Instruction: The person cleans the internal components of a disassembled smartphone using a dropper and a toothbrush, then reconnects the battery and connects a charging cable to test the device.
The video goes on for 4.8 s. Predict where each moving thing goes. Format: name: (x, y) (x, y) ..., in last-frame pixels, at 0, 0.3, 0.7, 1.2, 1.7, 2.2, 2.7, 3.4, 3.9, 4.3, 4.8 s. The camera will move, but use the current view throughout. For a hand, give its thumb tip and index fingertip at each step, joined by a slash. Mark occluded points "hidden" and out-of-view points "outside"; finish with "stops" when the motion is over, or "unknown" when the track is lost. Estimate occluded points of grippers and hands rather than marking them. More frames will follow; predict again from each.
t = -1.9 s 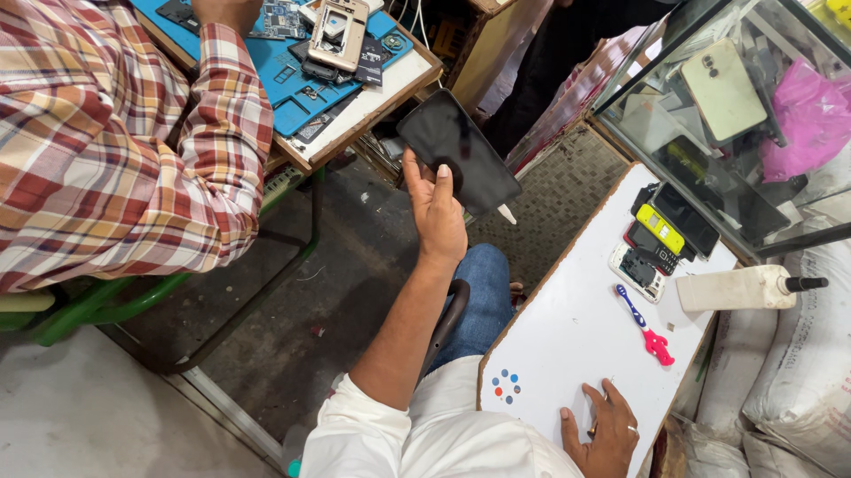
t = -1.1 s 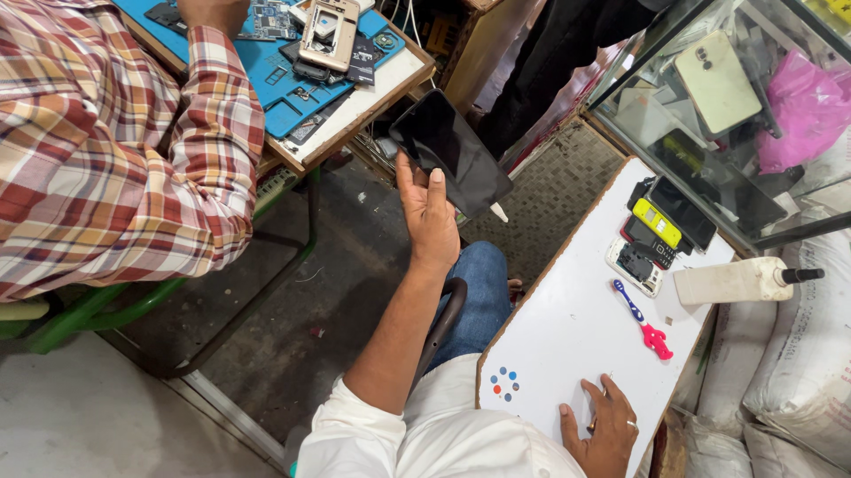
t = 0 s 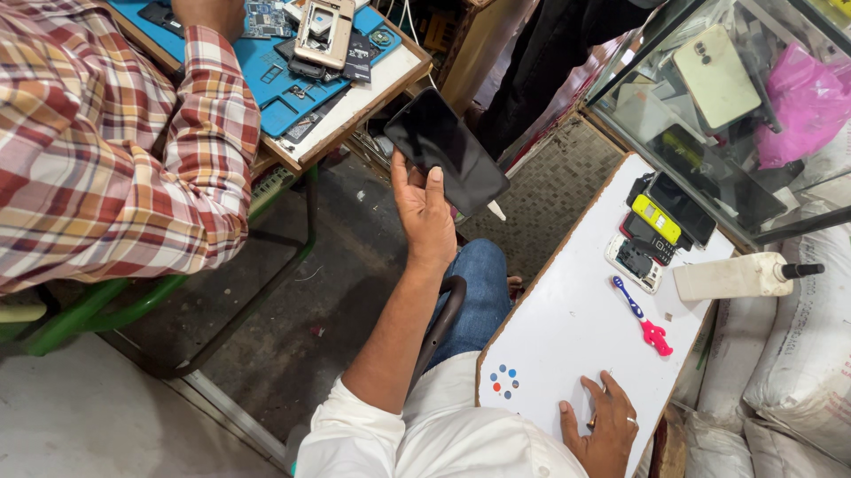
left hand: (438, 170)/(407, 137) (436, 171)/(402, 143) (442, 171)/(399, 144) (442, 170)/(398, 145) (441, 170)/(395, 147) (440, 171)/(393, 147) (439, 172)/(393, 148) (444, 173)/(397, 146) (445, 170)/(400, 138) (447, 172)/(405, 141) (453, 172)/(425, 146)
right hand: (564, 405)/(585, 383) (563, 405)/(584, 383) (564, 406)/(586, 384) (562, 406)/(584, 384) (562, 407)/(584, 384) (561, 406)/(582, 384) (560, 408)/(581, 386) (560, 410)/(584, 386) (554, 409)/(577, 386) (550, 410)/(574, 387) (546, 412)/(571, 389)

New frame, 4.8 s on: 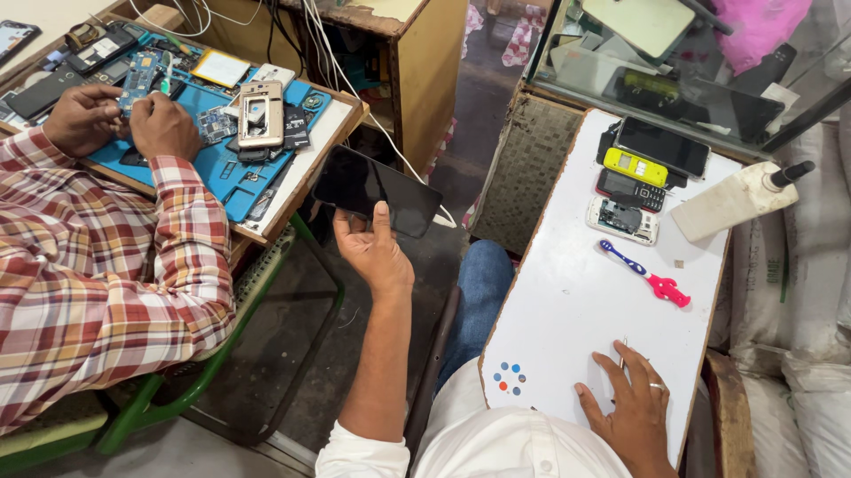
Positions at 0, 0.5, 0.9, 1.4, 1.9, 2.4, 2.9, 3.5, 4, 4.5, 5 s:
black smartphone with exposed battery: (378, 190) (379, 190) (381, 190) (386, 191) (389, 193) (388, 191) (381, 196) (384, 194) (377, 190) (366, 217) (353, 232)
left hand: (384, 204)/(354, 191) (384, 203)/(353, 189) (386, 203)/(356, 188) (391, 204)/(362, 188) (394, 204)/(360, 187) (395, 204)/(357, 188) (391, 211)/(353, 195) (390, 208)/(362, 194) (366, 198)/(365, 182) (330, 212)/(350, 173) (295, 260)/(332, 189)
right hand: (579, 392)/(597, 360) (580, 392)/(597, 361) (576, 393)/(595, 361) (576, 393)/(595, 361) (575, 393)/(594, 362) (569, 393)/(587, 361) (575, 397)/(591, 364) (567, 394)/(583, 362) (570, 391)/(584, 361) (569, 383)/(583, 353) (575, 374)/(586, 345)

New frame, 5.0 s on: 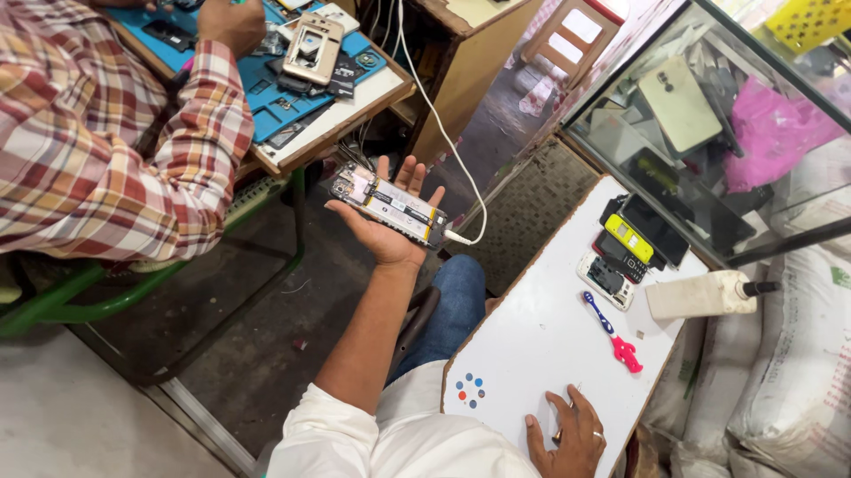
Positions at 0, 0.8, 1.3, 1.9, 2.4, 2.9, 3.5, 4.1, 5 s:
black smartphone with exposed battery: (390, 206) (398, 206) (416, 201) (421, 202) (425, 202) (432, 200) (428, 201) (434, 201) (441, 196)
left hand: (327, 208)/(385, 157) (330, 207)/(403, 163) (350, 196)/(421, 159) (359, 193)/(427, 161) (364, 191)/(433, 161) (371, 188)/(440, 161) (369, 184)/(436, 162) (377, 185)/(441, 165) (383, 176)/(452, 163)

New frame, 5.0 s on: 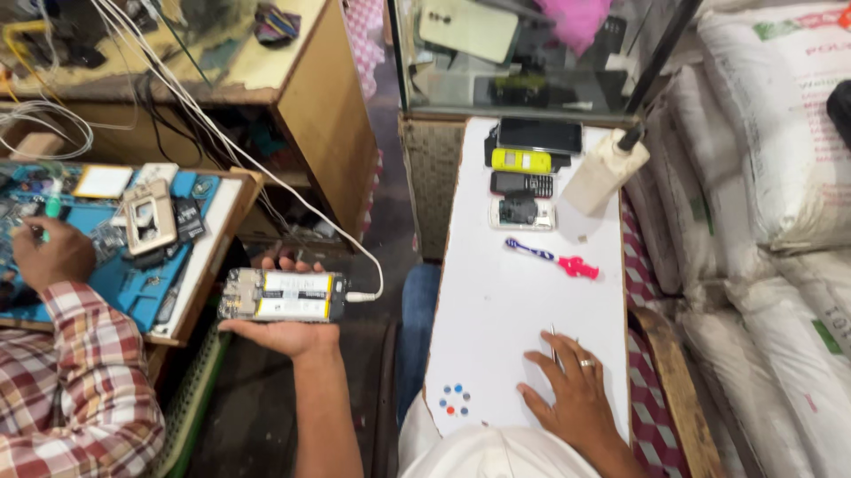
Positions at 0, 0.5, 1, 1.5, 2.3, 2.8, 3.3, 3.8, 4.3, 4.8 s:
left hand: (216, 330)/(269, 265) (219, 336)/(269, 270) (220, 336)/(270, 272) (217, 339)/(264, 273) (217, 343)/(263, 277) (216, 339)/(263, 271) (218, 335)/(265, 271) (225, 319)/(268, 260) (235, 303)/(271, 249) (239, 307)/(274, 249)

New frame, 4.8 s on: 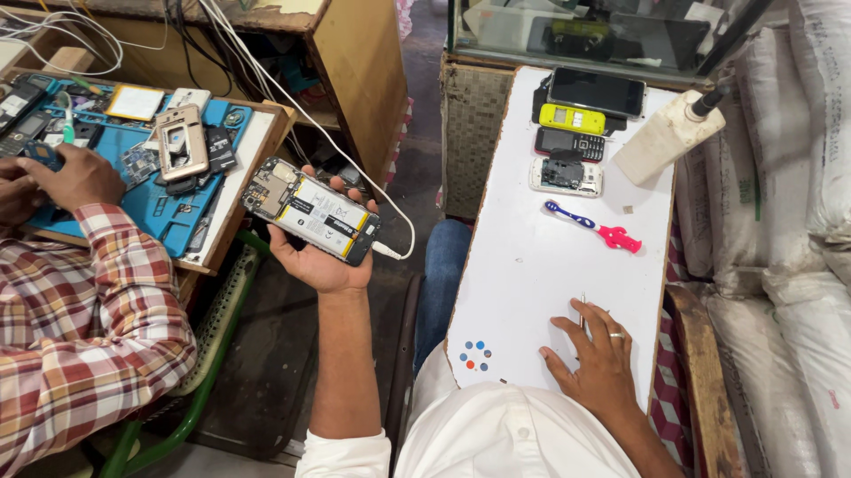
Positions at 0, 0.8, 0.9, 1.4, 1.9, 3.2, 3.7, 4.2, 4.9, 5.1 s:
black smartphone with exposed battery: (311, 211) (317, 202) (324, 202) (332, 204) (330, 203) (361, 196) (374, 201) (383, 212) (386, 227) (389, 230)
left hand: (267, 225)/(306, 168) (275, 220)/(328, 172) (282, 218)/(335, 172) (294, 219)/(345, 171) (299, 219)/(342, 170) (381, 206)/(353, 182) (401, 217)/(374, 184) (393, 194)/(365, 171) (395, 208)/(384, 202) (399, 207)/(389, 207)
right hand: (547, 355)/(557, 323) (544, 355)/(554, 324) (545, 355)/(554, 325) (546, 354)/(555, 324) (546, 356)/(556, 325) (544, 354)/(554, 325) (400, 254)/(403, 214) (406, 244)/(407, 220) (413, 235)/(402, 224) (410, 224)/(400, 225)

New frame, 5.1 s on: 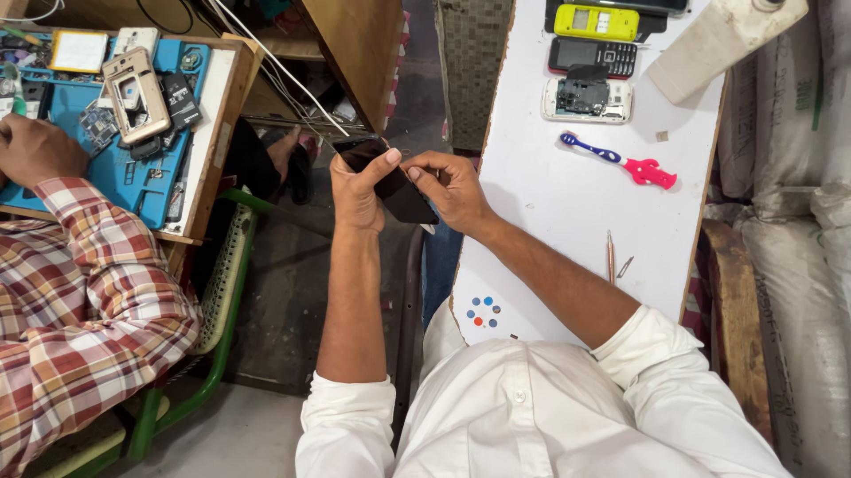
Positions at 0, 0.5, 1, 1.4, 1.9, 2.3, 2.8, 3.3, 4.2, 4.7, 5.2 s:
black smartphone with exposed battery: (387, 181) (389, 180) (393, 176) (399, 172) (406, 167) stops
left hand: (396, 154)/(384, 154) (401, 150)/(385, 153) (412, 144)/(396, 143) (421, 140)/(408, 137) (427, 130)/(412, 128) stops
right hand: (411, 171)/(400, 172) (415, 171)/(405, 172) (420, 171)/(410, 172) (426, 167)/(416, 170) (432, 158)/(423, 160) stops

